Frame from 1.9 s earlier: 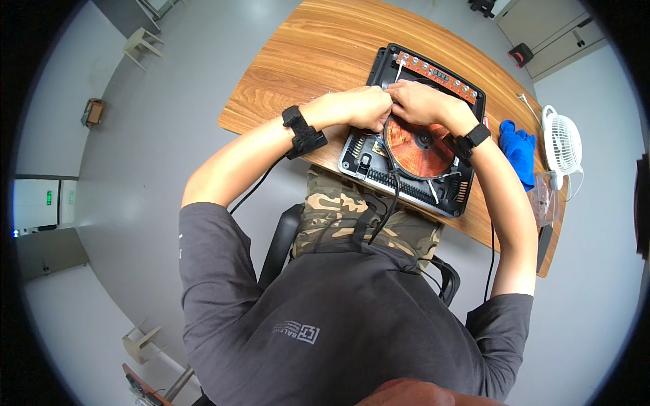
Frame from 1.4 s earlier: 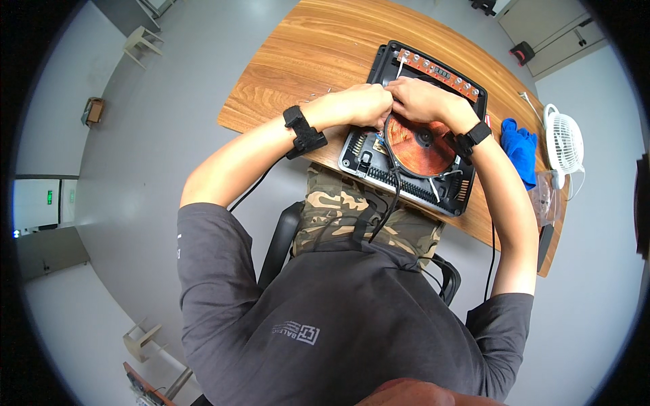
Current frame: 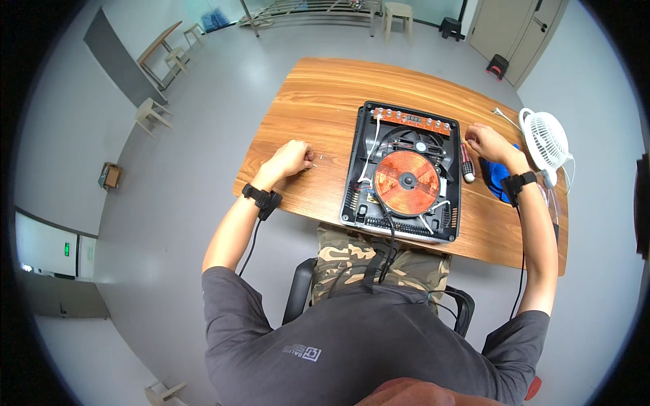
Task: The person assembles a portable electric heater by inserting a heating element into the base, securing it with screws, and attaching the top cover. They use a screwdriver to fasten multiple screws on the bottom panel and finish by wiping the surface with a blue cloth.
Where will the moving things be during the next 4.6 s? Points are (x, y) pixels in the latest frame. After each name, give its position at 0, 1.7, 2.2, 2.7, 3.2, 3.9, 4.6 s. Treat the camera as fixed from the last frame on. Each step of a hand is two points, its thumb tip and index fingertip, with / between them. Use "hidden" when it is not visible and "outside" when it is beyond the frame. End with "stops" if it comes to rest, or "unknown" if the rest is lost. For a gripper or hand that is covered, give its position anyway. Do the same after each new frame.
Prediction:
screwdriver with red, white and black handle: (466, 163) (460, 120) (462, 129) (467, 131) (482, 128) (490, 98) (478, 96)
small metal screw: hidden (403, 104) (409, 111) (415, 114) (425, 119) (456, 123) (455, 126)
left hand: (310, 165)/(308, 160) (398, 103)/(400, 104) (404, 109)/(406, 111) (409, 113)/(412, 113) (422, 119)/(424, 117) (451, 128)/(454, 118) (432, 133)/(435, 121)
right hand: (471, 141)/(469, 138) (460, 132)/(465, 120) (461, 141)/(466, 130) (465, 139)/(468, 130) (481, 137)/(483, 127) (473, 84)/(482, 87) (459, 87)/(467, 89)

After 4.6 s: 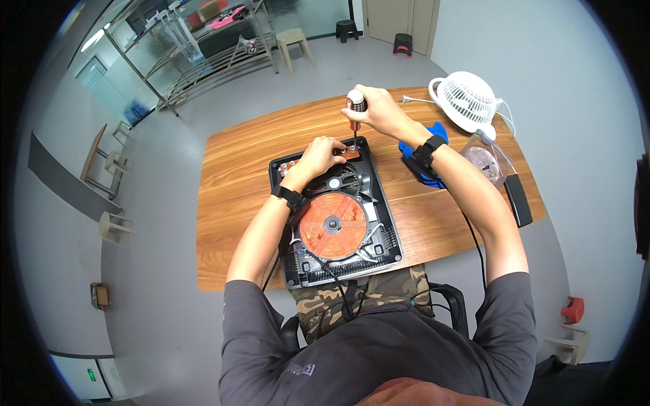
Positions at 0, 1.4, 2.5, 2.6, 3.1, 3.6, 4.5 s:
right hand: (343, 110)/(353, 107) (331, 107)/(341, 100) (329, 111)/(341, 101) (329, 114)/(337, 105) (335, 108)/(338, 102) (340, 105)/(331, 95) (337, 106)/(335, 98)

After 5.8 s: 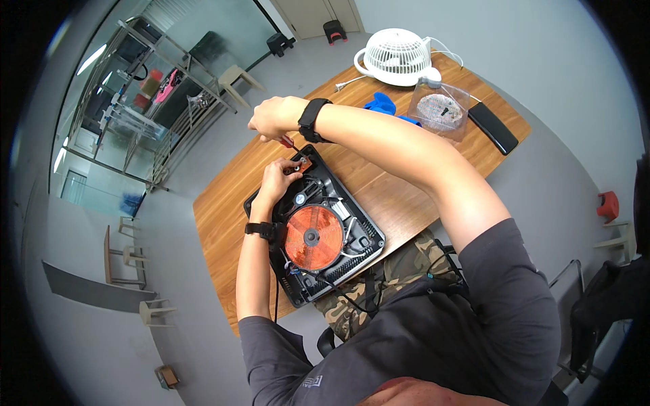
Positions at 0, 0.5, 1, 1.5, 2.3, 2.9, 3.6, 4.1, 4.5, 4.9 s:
screwdriver with red, white and black handle: (285, 140) (287, 138) (286, 140) (289, 140) (292, 139) (293, 141) (298, 136) (295, 138) stops
left hand: (300, 176)/(298, 163) (300, 176)/(298, 164) (301, 176)/(299, 164) (302, 177)/(299, 164) (302, 176)/(300, 164) (303, 176)/(300, 164) (306, 168)/(302, 158) (239, 224)/(237, 220) (244, 223)/(242, 219) (243, 221)/(242, 220)
right hand: (266, 139)/(264, 129) (269, 131)/(260, 127) (264, 141)/(266, 129) (270, 132)/(270, 127) (277, 131)/(284, 128) (280, 126)/(284, 127) (291, 126)/(296, 120) (288, 131)/(293, 124) (283, 137)/(291, 133) (288, 135)/(292, 127)

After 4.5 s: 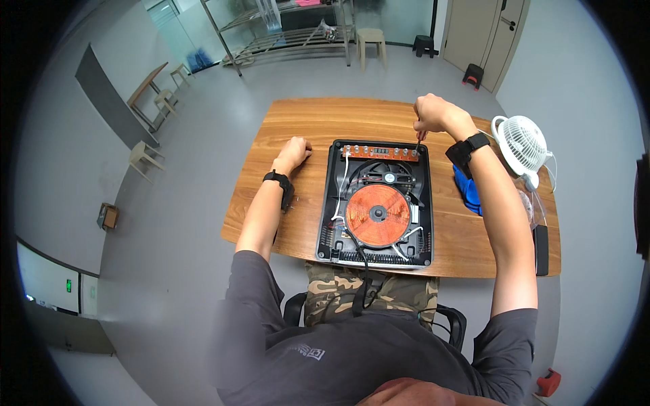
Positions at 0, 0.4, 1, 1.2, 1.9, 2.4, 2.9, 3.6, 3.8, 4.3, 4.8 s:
screwdriver with red, white and black handle: (420, 133) (422, 132) (424, 130) (427, 125) (423, 135) (422, 139) (421, 140) (424, 140) (424, 138) (429, 139) (439, 136)
small metal screw: hidden hidden (354, 136) (383, 141) (392, 156) (396, 159) (397, 159) (401, 160) (399, 157) (404, 157) hidden
left hand: (309, 152)/(309, 149) (309, 151)/(308, 149) (354, 137)/(354, 136) (379, 141)/(374, 138) (391, 159)/(388, 155) (395, 160)/(392, 156) (396, 163)/(392, 159) (401, 165)/(393, 160) (400, 161)/(394, 157) (404, 162)/(400, 156) (400, 157)/(404, 146)
right hand: (422, 123)/(428, 126) (424, 125)/(431, 123) (427, 123)/(432, 122) (427, 118)/(434, 116) (424, 128)/(430, 124) (423, 133)/(429, 128) (422, 133)/(430, 129) (424, 133)/(432, 129) (424, 131)/(433, 128) (428, 131)/(438, 126) (437, 129)/(446, 124)

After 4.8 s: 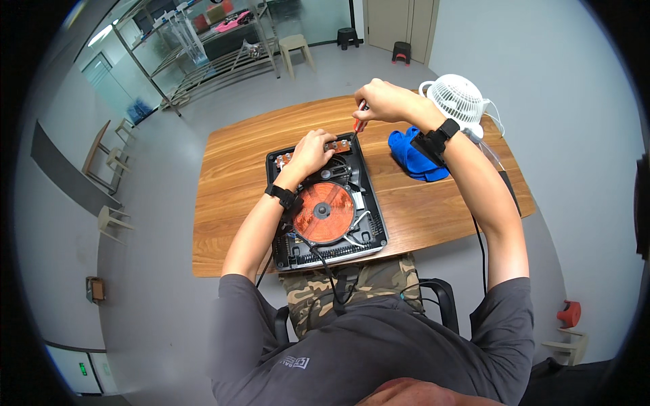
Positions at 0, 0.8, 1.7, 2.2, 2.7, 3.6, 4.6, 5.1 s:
right hand: (355, 115)/(365, 107) (349, 118)/(359, 110) (348, 117)/(351, 103) (342, 110)/(352, 100) (335, 107)/(351, 101) (345, 112)/(357, 105) (349, 121)/(355, 106) (337, 112)/(360, 106)

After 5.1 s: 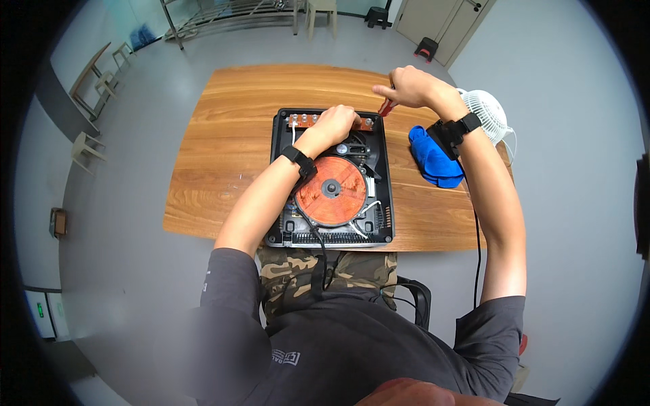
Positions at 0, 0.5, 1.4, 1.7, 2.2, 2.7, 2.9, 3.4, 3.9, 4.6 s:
screwdriver with red, white and black handle: (387, 105) (388, 104) (388, 105) (384, 106) (388, 100) (385, 106) (388, 103) (428, 120) (410, 136) (400, 137)
left hand: (346, 125)/(356, 125) (347, 124)/(357, 124) (346, 123)/(356, 123) (346, 124)/(356, 124) (350, 125)/(360, 123) (347, 125)/(357, 125) (349, 123)/(359, 122) (343, 124)/(349, 117) (268, 134)/(266, 132) (276, 153)/(266, 157)
right hand: (378, 89)/(401, 91) (378, 86)/(402, 87) (383, 99)/(396, 91) (378, 91)/(398, 95) (386, 98)/(395, 86) (377, 94)/(400, 94) (384, 104)/(405, 93) (431, 118)/(444, 126) (411, 138)/(422, 143) (396, 141)/(410, 139)

